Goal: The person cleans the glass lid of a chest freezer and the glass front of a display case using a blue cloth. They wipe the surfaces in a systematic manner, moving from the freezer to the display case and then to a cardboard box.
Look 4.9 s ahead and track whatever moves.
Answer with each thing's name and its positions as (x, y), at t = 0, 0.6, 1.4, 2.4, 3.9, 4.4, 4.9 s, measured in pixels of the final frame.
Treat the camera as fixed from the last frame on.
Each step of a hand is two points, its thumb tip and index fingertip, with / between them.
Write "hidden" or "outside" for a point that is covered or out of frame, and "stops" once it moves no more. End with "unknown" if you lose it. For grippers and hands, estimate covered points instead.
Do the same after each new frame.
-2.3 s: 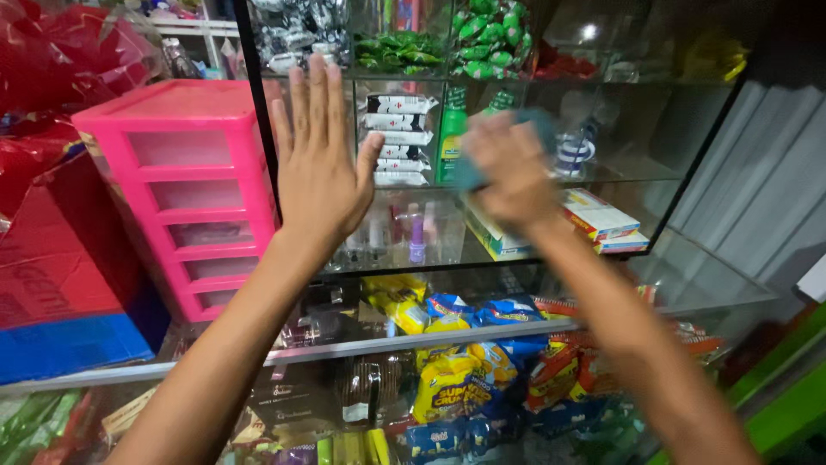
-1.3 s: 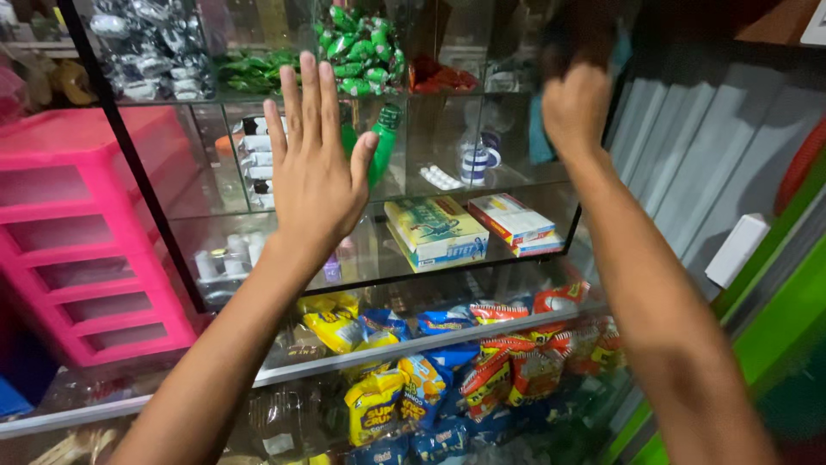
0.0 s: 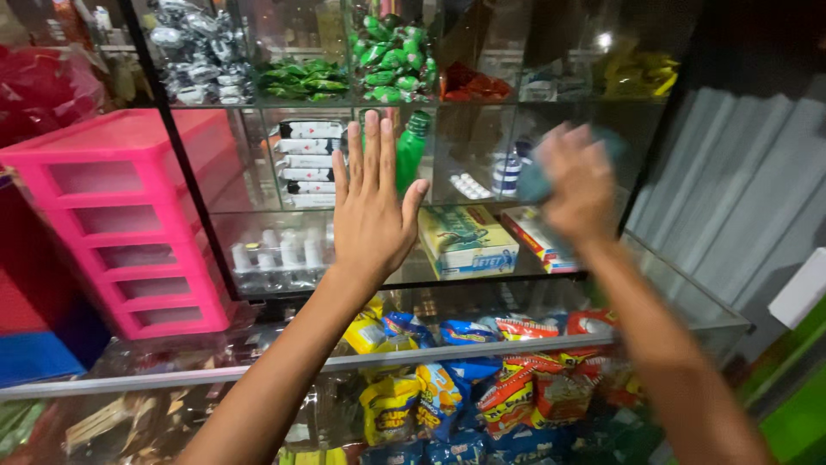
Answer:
blue cloth: (565, 168) (455, 240) (465, 256) (825, 394) hidden hidden hidden
left hand: (422, 180)/(382, 122) (419, 195)/(380, 139) (416, 232)/(382, 181) (687, 373)/(667, 307) unknown
right hand: (556, 180)/(546, 145) (460, 254)/(432, 224) (473, 265)/(436, 241) outside unknown

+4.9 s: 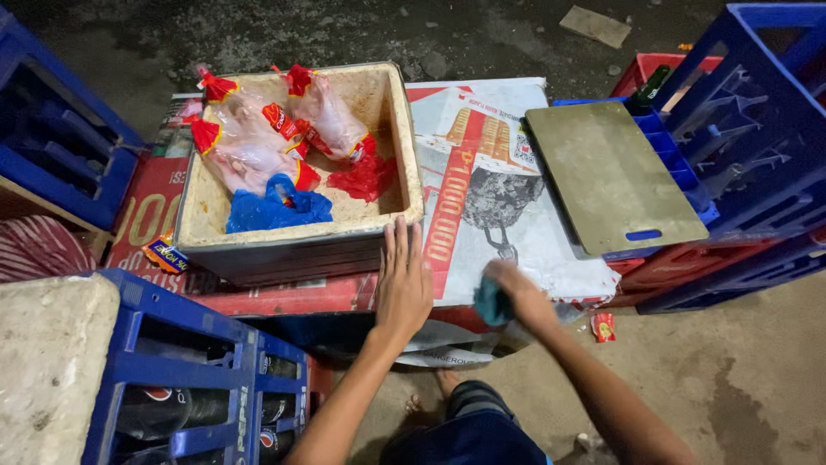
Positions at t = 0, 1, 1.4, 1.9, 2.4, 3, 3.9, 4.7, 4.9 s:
blue cloth: (493, 298) (554, 193) (549, 160) (528, 151) (545, 173) (551, 176) (595, 194) (613, 169) (571, 196)
left hand: (427, 259)/(414, 221) (511, 165)/(489, 146) (503, 166)/(479, 153) (499, 169)/(476, 156) (504, 167)/(482, 150) (526, 163)/(506, 142) (605, 144)/(585, 120) (579, 153)/(558, 132) (565, 158)/(542, 138)
right hand: (505, 284)/(489, 264) (547, 201)/(537, 184) (555, 166)/(540, 156) (534, 154)/(522, 150) (520, 187)/(504, 174) (552, 188)/(542, 171) (598, 207)/(591, 180) (614, 187)/(610, 161) (571, 209)/(565, 187)

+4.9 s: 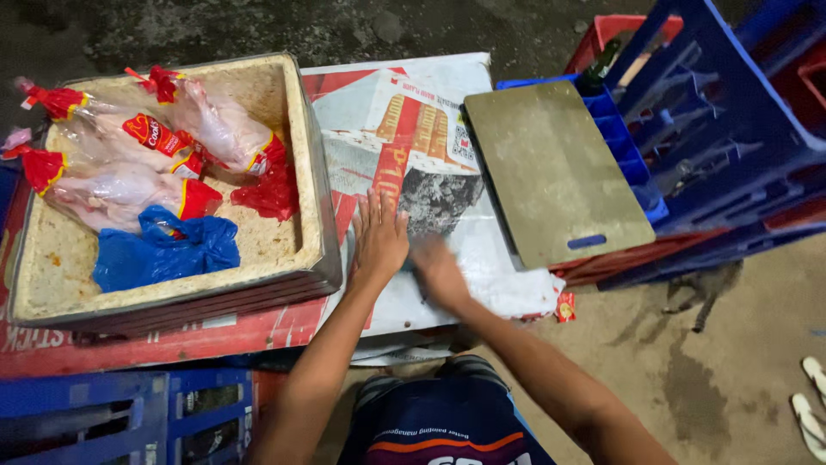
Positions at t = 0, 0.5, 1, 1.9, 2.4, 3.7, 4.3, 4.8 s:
blue cloth: (421, 256) (411, 212) (420, 191) (371, 237) (382, 225) (431, 247) (636, 204) (650, 193)
left hand: (404, 215)/(380, 190) (362, 229)/(337, 211) (353, 232)/(327, 215) (356, 225)/(331, 208) (363, 222)/(341, 203) (417, 210)/(395, 187) (582, 180)/(562, 154) (604, 178)/(580, 156)
right hand: (424, 270)/(413, 246) (417, 224)/(406, 202) (423, 205)/(416, 187) (375, 256)/(357, 240) (391, 240)/(371, 223) (443, 257)/(424, 229) (633, 229)/(628, 197) (646, 212)/(642, 191)

